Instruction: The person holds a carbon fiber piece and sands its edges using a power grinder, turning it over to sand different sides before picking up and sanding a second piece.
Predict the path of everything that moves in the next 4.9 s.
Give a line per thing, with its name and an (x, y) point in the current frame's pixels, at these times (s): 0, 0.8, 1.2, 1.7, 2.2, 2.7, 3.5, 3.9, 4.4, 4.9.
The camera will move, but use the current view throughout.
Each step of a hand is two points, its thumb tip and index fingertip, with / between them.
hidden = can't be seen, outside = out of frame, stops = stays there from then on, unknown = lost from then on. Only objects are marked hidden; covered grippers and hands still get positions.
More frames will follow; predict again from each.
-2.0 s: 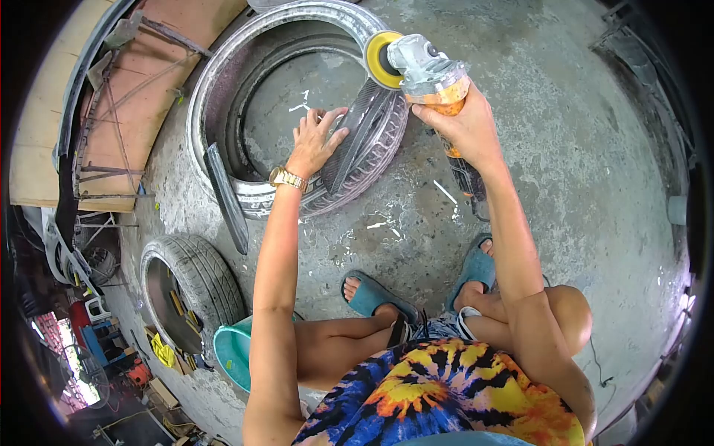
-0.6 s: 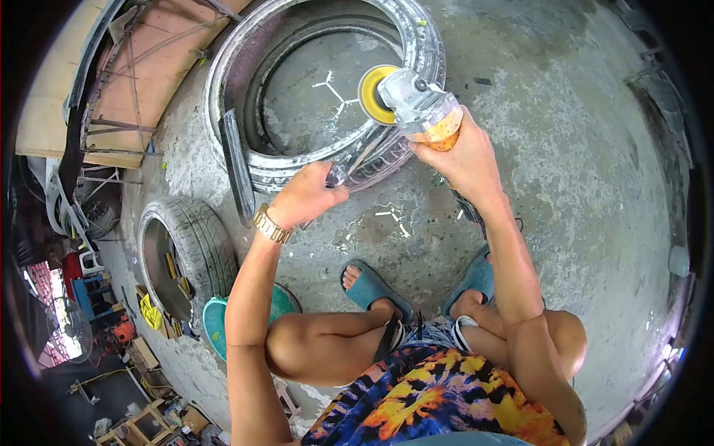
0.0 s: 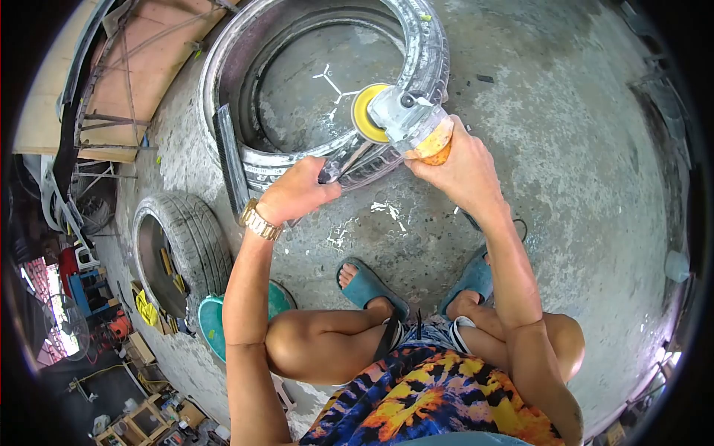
orange angle grinder with yellow disc: (426, 136) (428, 134) (427, 130) (424, 134) (435, 127) (413, 142) (413, 144) (420, 133) (416, 140) (411, 144)
right hand: (411, 159)/(438, 130) (413, 157)/(439, 129) (409, 153)/(438, 126) (409, 156)/(436, 127) (415, 148)/(446, 122) (397, 166)/(426, 136) (398, 169)/(426, 139) (404, 158)/(430, 129) (400, 164)/(429, 136) (398, 166)/(426, 137)

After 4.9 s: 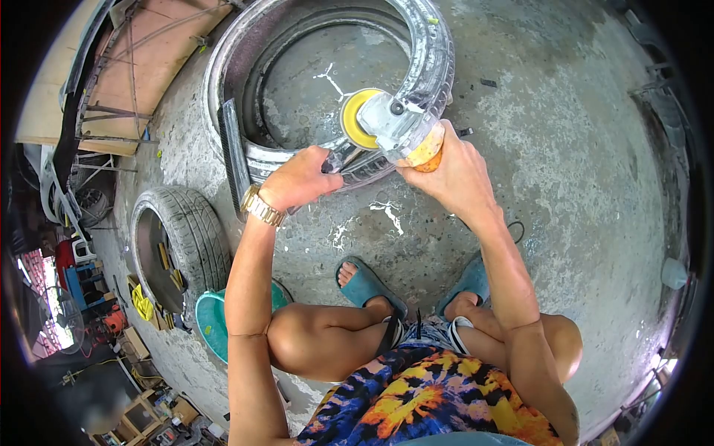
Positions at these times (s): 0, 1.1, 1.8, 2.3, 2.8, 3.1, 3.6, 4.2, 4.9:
orange angle grinder with yellow disc: (417, 144) (443, 122) (437, 128) (432, 130) (437, 122) (447, 122) (478, 114) (481, 116) (493, 123)
long black carbon fiber piece: (341, 155) (353, 147) (350, 149) (347, 148) (349, 147) (352, 145) (360, 150) (370, 145) (379, 109)
left hand: (338, 181)/(327, 180) (335, 181)/(324, 177) (336, 181)/(323, 178) (337, 180)/(323, 181) (337, 180)/(325, 179) (336, 180)/(327, 180) (342, 168)/(345, 163) (329, 154)/(341, 134) (385, 125)/(367, 113)
right hand: (404, 165)/(432, 137) (427, 142)/(455, 122) (423, 148)/(449, 123) (417, 150)/(444, 125) (419, 141)/(449, 120) (429, 141)/(457, 121) (454, 122)/(470, 105) (459, 124)/(469, 104) (476, 122)/(478, 113)

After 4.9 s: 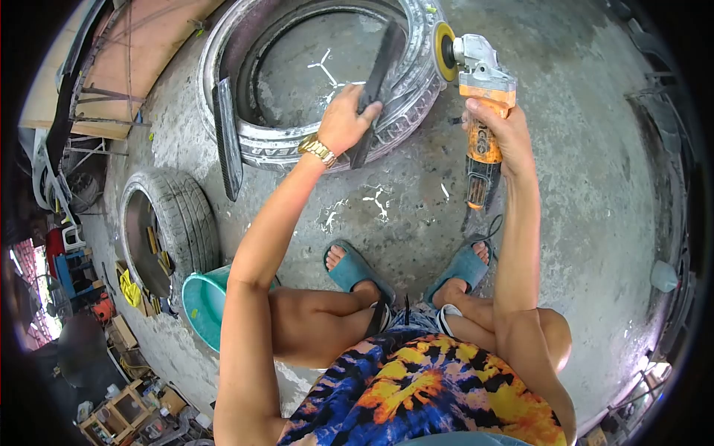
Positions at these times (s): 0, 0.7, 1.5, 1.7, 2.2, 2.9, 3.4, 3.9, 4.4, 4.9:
orange angle grinder with yellow disc: (486, 105) (430, 139) (433, 133) (436, 127) (441, 126) (438, 116) (460, 87) (430, 132) (437, 103) (427, 114)
long black carbon fiber piece: (374, 89) outside outside outside outside (358, 1) (389, 10) (317, 1) (295, 8) (281, 14)
left hand: (379, 105)/(361, 94) outside (327, 3)/outside (336, 9)/outside outside (347, 17)/(350, 3) (375, 34)/(379, 18) (302, 4)/outside (264, 6)/(291, 3) (245, 17)/(266, 3)
right hand: (470, 102)/(472, 95) (426, 122)/(411, 125) (421, 112)/(410, 118) (424, 106)/(413, 111) (430, 105)/(418, 110) (429, 94)/(416, 100) (451, 62)/(436, 69) (413, 122)/(409, 118) (416, 112)/(426, 84) (405, 125)/(411, 102)

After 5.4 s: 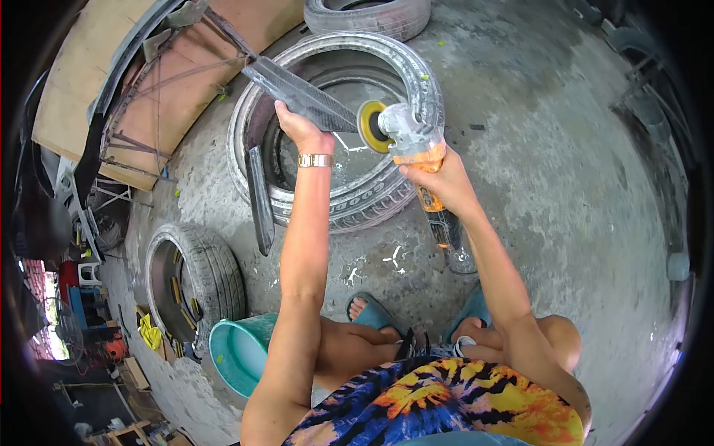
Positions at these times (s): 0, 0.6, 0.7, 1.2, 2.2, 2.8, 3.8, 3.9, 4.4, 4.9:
orange angle grinder with yellow disc: (424, 163) (421, 164) (420, 162) (429, 179) (431, 184) (425, 184) (445, 158) (447, 157) (468, 142) (486, 146)
long black carbon fiber piece: (301, 97) (314, 91) (319, 92) (310, 88) (349, 87) (342, 84) (386, 97) (388, 99) (402, 115) (384, 147)
left hand: (274, 100)/(291, 80) (295, 98)/(311, 87) (303, 99)/(314, 86) (288, 96)/(305, 86) (332, 92)/(344, 82) (331, 95)/(329, 80) (382, 123)/(375, 100) (384, 127)/(379, 104) (391, 146)/(391, 121) (366, 162)/(371, 146)
right hand: (404, 170)/(410, 149) (402, 172)/(414, 148) (402, 171)/(413, 146) (414, 181)/(413, 172) (419, 170)/(412, 170) (413, 175)/(409, 174) (433, 145)/(427, 145) (436, 143)/(430, 143) (460, 125)/(452, 125) (479, 131)/(469, 131)

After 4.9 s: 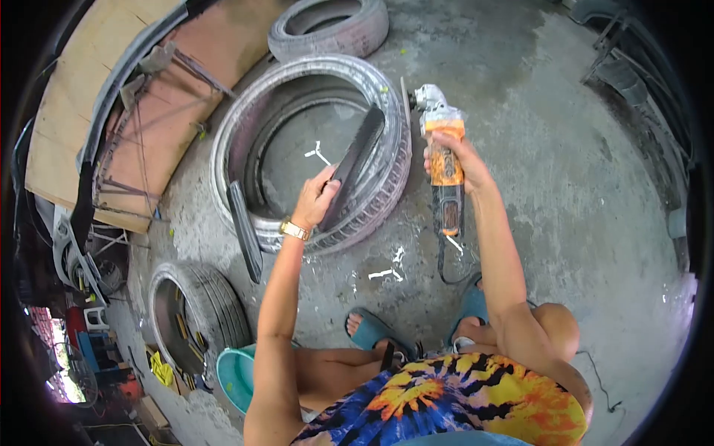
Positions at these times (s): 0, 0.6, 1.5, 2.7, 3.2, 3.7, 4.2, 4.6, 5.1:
orange angle grinder with yellow disc: (445, 147) (447, 156) (445, 161) (447, 160) (437, 178) stops
long black carbon fiber piece: (351, 165) (349, 187) (345, 188) (340, 175) (351, 184) stops
left hand: (334, 183)/(338, 166) (327, 192)/(328, 184) (301, 177)/(298, 187) (346, 182)/(353, 154) (357, 180)/(356, 172) (354, 183)/(355, 169) stops
right hand: (434, 134)/(428, 136) (439, 142)/(434, 144) (435, 148)/(430, 151) (435, 159)/(435, 152) (423, 186)/(434, 166) (420, 193)/(435, 169) (421, 192)/(434, 166) (420, 190)/(433, 165) (420, 193)/(429, 170)

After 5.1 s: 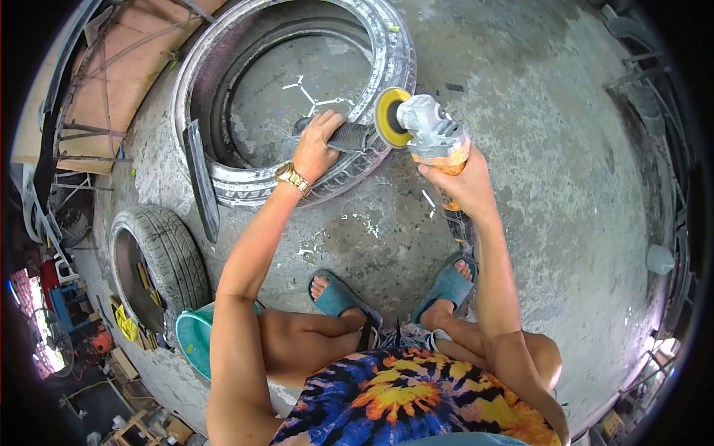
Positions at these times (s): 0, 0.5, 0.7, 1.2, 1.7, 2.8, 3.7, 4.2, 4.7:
orange angle grinder with yellow disc: (442, 154) (438, 156) (446, 153) (447, 166) (459, 151) (478, 198) (468, 186) (470, 169) (464, 162)
long black carbon fiber piece: (338, 135) (337, 134) (337, 135) (336, 137) (337, 137) (353, 120) stops
left hand: (337, 139)/(344, 120) (337, 138)/(345, 120) (338, 138)/(345, 120) (334, 146)/(348, 123) (344, 151)/(352, 120) (379, 137)/(384, 97) (376, 135)/(379, 96) (367, 129)/(361, 94) (365, 129)/(359, 94)
right hand: (423, 167)/(438, 139) (421, 170)/(433, 140) (428, 166)/(438, 141) (433, 173)/(433, 156) (443, 161)/(449, 139) (475, 190)/(466, 192) (460, 182)/(453, 179) (456, 175)/(468, 157) (450, 170)/(467, 152)

